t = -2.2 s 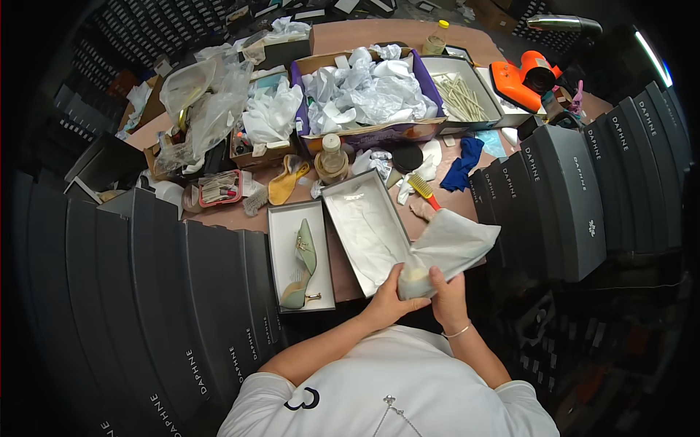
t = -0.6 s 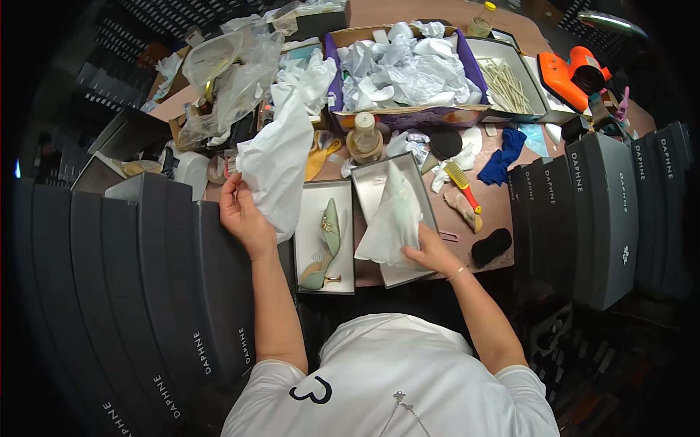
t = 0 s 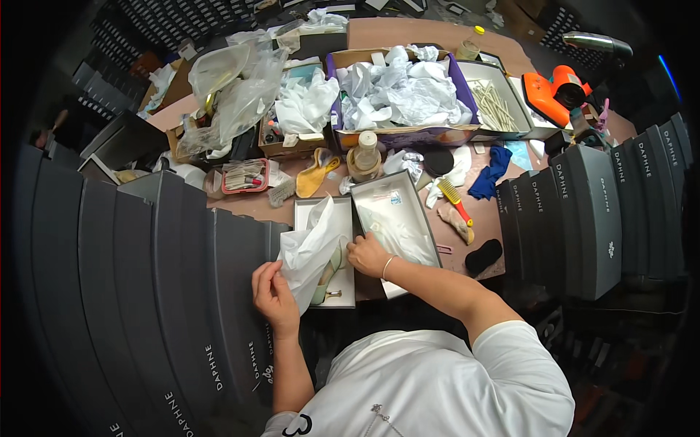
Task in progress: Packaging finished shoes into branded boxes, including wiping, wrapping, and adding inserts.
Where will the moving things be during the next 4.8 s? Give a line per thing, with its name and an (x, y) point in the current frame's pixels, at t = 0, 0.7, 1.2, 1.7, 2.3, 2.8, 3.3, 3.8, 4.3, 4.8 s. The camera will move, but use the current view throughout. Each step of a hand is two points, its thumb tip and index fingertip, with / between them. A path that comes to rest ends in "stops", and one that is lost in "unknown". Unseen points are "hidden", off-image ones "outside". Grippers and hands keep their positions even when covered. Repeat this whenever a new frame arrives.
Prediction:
green shoe with gold heel: (328, 273) (328, 273) (328, 273) (328, 273) (328, 273) (328, 273) (325, 246) (428, 246) (442, 275) (434, 272)
white dust bag: (311, 249) (311, 242) (315, 247) (366, 260) (337, 302) (326, 332) (323, 331) (341, 239) (385, 215) (409, 222)
left hand: (277, 271)/(279, 261) (273, 272)/(276, 262) (280, 271)/(282, 261) (367, 297)/(354, 276) (345, 333)/(343, 319) (324, 366)/(312, 353) (294, 348)/(286, 333) (304, 241)/(303, 233) (379, 266)/(384, 253) (400, 263)/(405, 242)
right hand: (357, 259)/(360, 258) (350, 252)/(349, 239) (390, 221)/(390, 207) (390, 239)/(378, 244) (349, 324)/(333, 308) (318, 303)/(317, 279) (344, 296)/(347, 267) (446, 282)/(439, 259) (461, 286)/(440, 271) (496, 276)/(461, 268)

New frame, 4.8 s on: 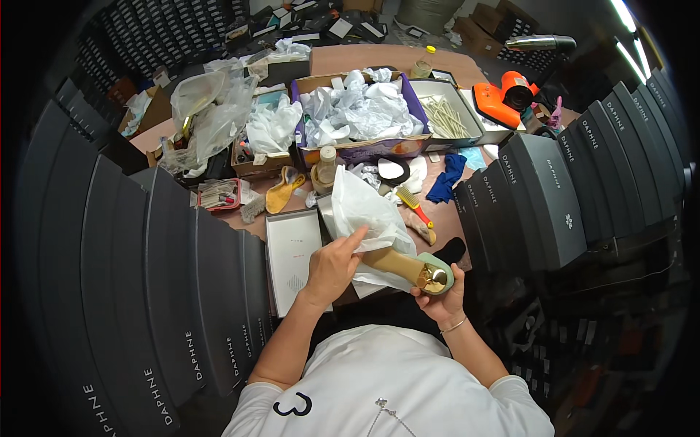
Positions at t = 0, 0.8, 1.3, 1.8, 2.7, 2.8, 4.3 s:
green shoe in white dust bag: hidden hidden hidden hidden (389, 175) (382, 179) (352, 273)
green shoe with gold heel: (394, 260) (394, 245) (347, 228) (372, 228) (417, 183) (412, 188) (367, 260)
white dust bag: (367, 222) (393, 244) (349, 231) (372, 228) (417, 183) (412, 188) (365, 263)
left hand: (362, 256)/(364, 237) (423, 321)/(432, 303) (326, 254)/(319, 238) (360, 232)/(346, 217) (403, 221)/(405, 223) (398, 228)/(401, 231) (287, 202)/(286, 198)
right hand: (456, 261)/(421, 258) (411, 257)/(401, 240) (354, 296)/(351, 269) (384, 266)/(396, 227) (435, 205)/(442, 172) (428, 213)/(434, 180) (349, 214)/(353, 213)

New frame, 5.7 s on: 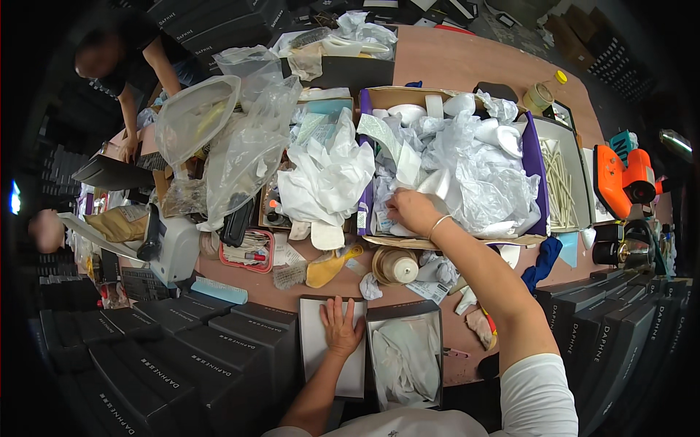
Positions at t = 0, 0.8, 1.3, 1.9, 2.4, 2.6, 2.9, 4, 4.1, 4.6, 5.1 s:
small green-printed sachet: hidden hidden hidden hidden (392, 199) (430, 272) (386, 379) stops
left hand: (361, 318)/(351, 300) (362, 312)/(353, 293) (362, 314)/(352, 294) (362, 317)/(353, 299) (362, 316)/(354, 296) (361, 312)/(352, 293) (357, 310)/(347, 290) (260, 233)/(257, 234) (260, 232)/(258, 233) (244, 240)/(237, 239) (244, 236)/(230, 237)
right hand: (389, 214)/(392, 204) (425, 179)/(419, 180) (417, 182)/(423, 189) (392, 205)/(391, 197) (399, 202)/(398, 200) (427, 282)/(430, 274) (442, 351)/(446, 336) (419, 361)/(423, 345) (420, 361)/(424, 345) unknown

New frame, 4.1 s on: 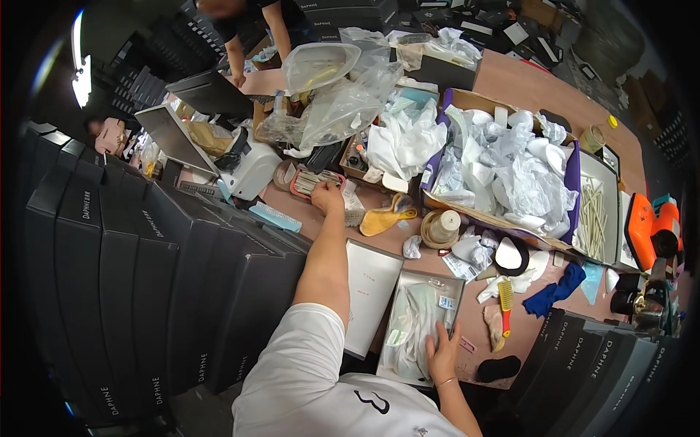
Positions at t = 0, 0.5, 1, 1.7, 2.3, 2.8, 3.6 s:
gray shoe box lid: (369, 296) (369, 296) (369, 296) (369, 296) (369, 296) (358, 292) (428, 341)
white printed card: hidden hidden hidden hidden (387, 254) (415, 342) hidden
left hand: (330, 181)/(328, 182) (314, 183)/(307, 182) (315, 181)/(301, 179) (303, 177)/(300, 181) (383, 263)/(385, 270) (377, 331)/(370, 327) (399, 368)/(394, 335)

